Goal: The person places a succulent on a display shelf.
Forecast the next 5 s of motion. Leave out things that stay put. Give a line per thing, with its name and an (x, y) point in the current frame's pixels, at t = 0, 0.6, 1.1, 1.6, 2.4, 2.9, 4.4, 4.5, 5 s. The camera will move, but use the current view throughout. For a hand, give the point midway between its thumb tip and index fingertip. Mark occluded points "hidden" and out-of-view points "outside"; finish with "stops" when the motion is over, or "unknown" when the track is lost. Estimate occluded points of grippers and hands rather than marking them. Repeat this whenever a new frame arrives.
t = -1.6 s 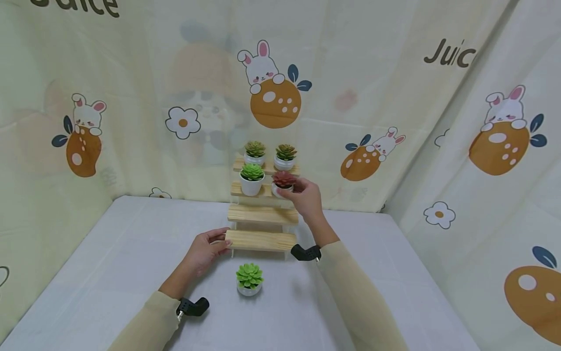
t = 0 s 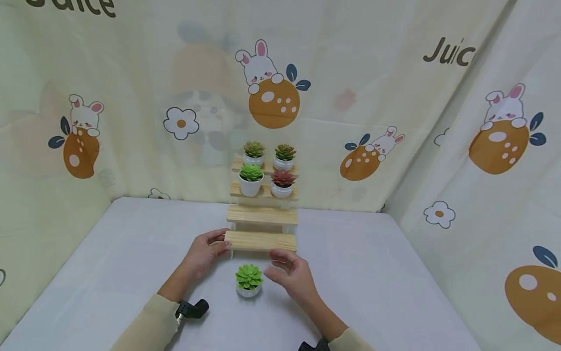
bright green succulent in white pot: (248, 281) (248, 281) (248, 281) (247, 281) (251, 267) (254, 245) (248, 209) stops
right hand: (277, 259) (264, 276) (258, 279) (256, 278) (260, 263) (263, 243) (259, 209) stops

